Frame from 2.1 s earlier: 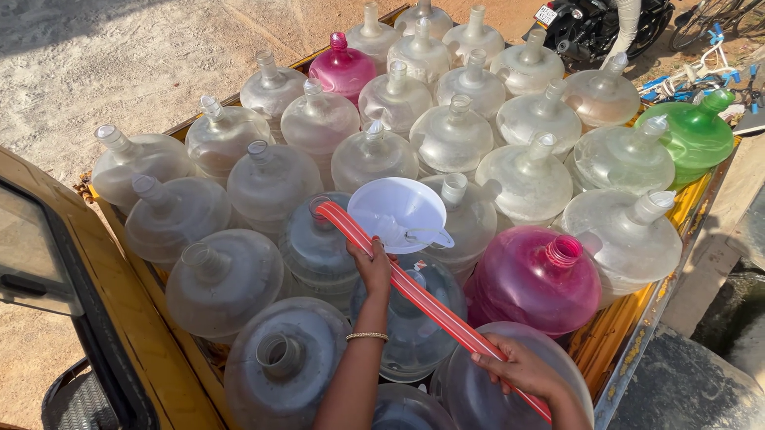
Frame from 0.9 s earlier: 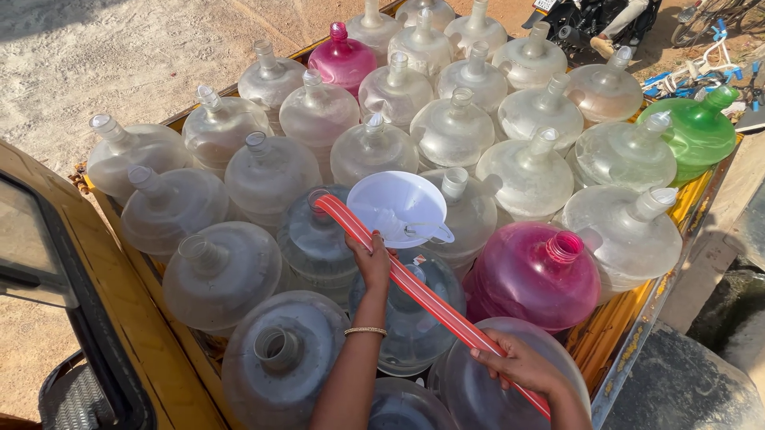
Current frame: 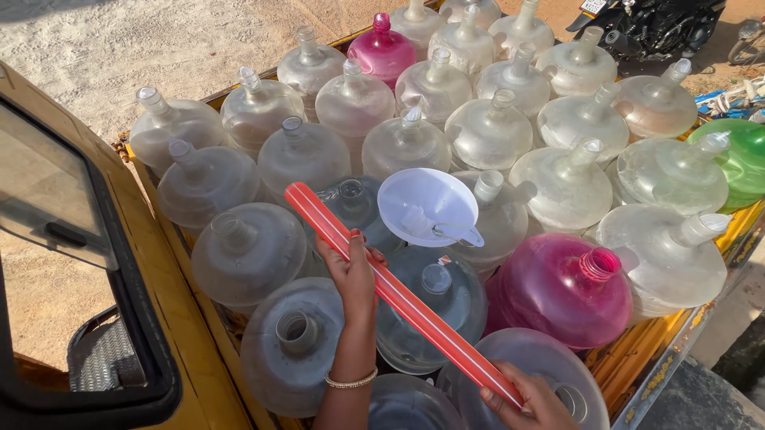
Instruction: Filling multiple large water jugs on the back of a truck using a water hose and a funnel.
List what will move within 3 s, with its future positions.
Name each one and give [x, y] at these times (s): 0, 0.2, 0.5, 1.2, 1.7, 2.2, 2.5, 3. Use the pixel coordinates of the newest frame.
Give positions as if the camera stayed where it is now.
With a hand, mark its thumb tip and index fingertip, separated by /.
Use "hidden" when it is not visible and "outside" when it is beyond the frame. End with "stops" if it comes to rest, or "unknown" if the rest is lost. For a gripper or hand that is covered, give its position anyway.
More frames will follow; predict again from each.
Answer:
red hose with white stripes: [412, 308] [356, 318] [315, 332] [309, 348] [315, 339] [346, 323] [351, 313] [351, 307]
left hand: [358, 239]/[328, 224] [285, 250]/[253, 241] [239, 270]/[219, 268] [230, 275]/[179, 275] [223, 271]/[175, 271] [244, 275]/[195, 269] [268, 251]/[273, 270] [279, 253]/[293, 268]
right hand: [476, 396]/[472, 368] [427, 387]/[425, 364] [362, 378]/[373, 365] [367, 420]/[387, 370] [415, 417]/[432, 396] [432, 384]/[457, 358] [431, 382]/[454, 371] [432, 370]/[455, 363]

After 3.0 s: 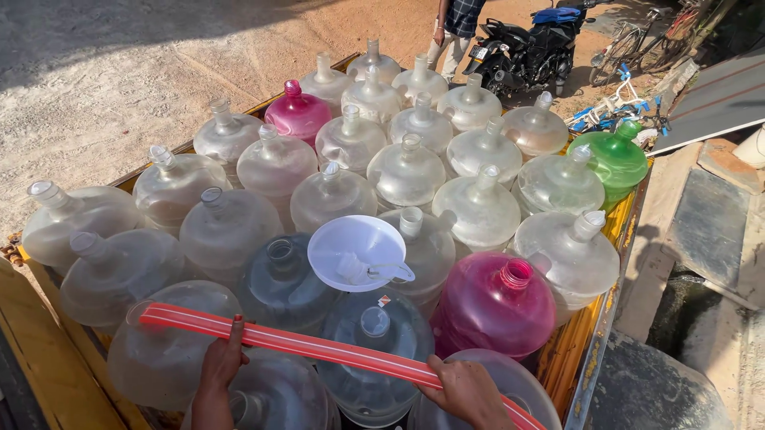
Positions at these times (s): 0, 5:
red hose with white stripes: [325, 350] [362, 312]
right hand: [420, 385]/[438, 371] [584, 230]/[601, 210]

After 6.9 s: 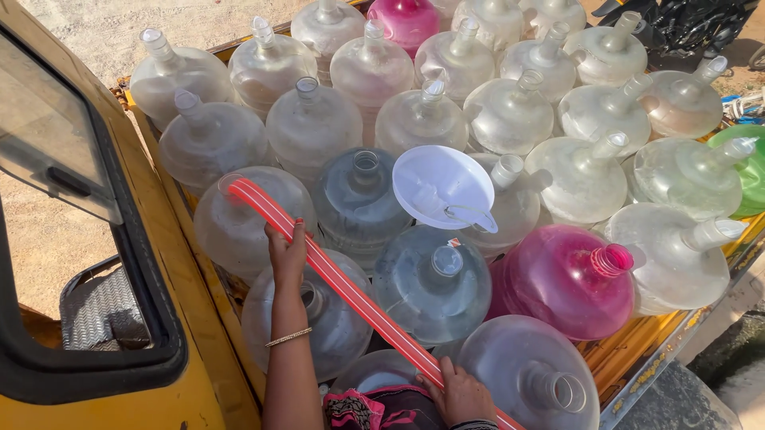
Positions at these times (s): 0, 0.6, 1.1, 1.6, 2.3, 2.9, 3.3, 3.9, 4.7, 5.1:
red hose with white stripes: [362, 306] [382, 282] [408, 287] [517, 378] [385, 275] [384, 279] [377, 284] [382, 285] [398, 296] [403, 298]
left hand: [301, 221]/[284, 215] [293, 223]/[277, 216] [293, 229]/[285, 224] [411, 273]/[406, 261] [297, 219]/[278, 211] [290, 225]/[273, 216] [273, 234]/[261, 228] [287, 228]/[268, 221] [303, 234]/[285, 226] [303, 232]/[285, 223]
right hand: [421, 378]/[443, 360] [456, 343]/[475, 324] [478, 341]/[497, 329] [459, 329]/[467, 321] [464, 332]/[476, 316] [462, 331]/[474, 315] [459, 335]/[470, 312] [460, 341]/[473, 326] [467, 357]/[486, 343] [464, 358]/[485, 350]

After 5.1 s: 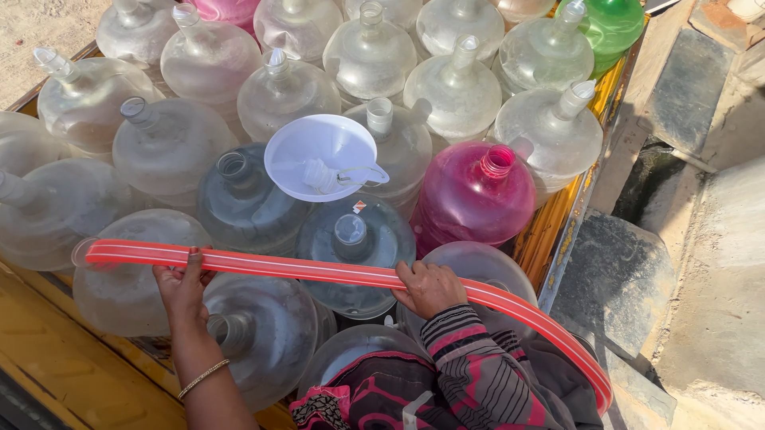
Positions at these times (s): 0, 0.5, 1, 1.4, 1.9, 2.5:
red hose with white stripes: [301, 269] [298, 267] [301, 272] [296, 281] [282, 292] [283, 291]
left hand: [196, 249]/[175, 248] [187, 245]/[164, 245] [188, 253]/[164, 254] [182, 267]/[157, 267] [167, 289]/[145, 294] [168, 288]/[146, 293]
right hand: [395, 290]/[408, 275] [387, 288]/[406, 272] [392, 291]/[408, 274] [383, 298]/[403, 280] [373, 299]/[391, 276] [375, 299]/[394, 277]

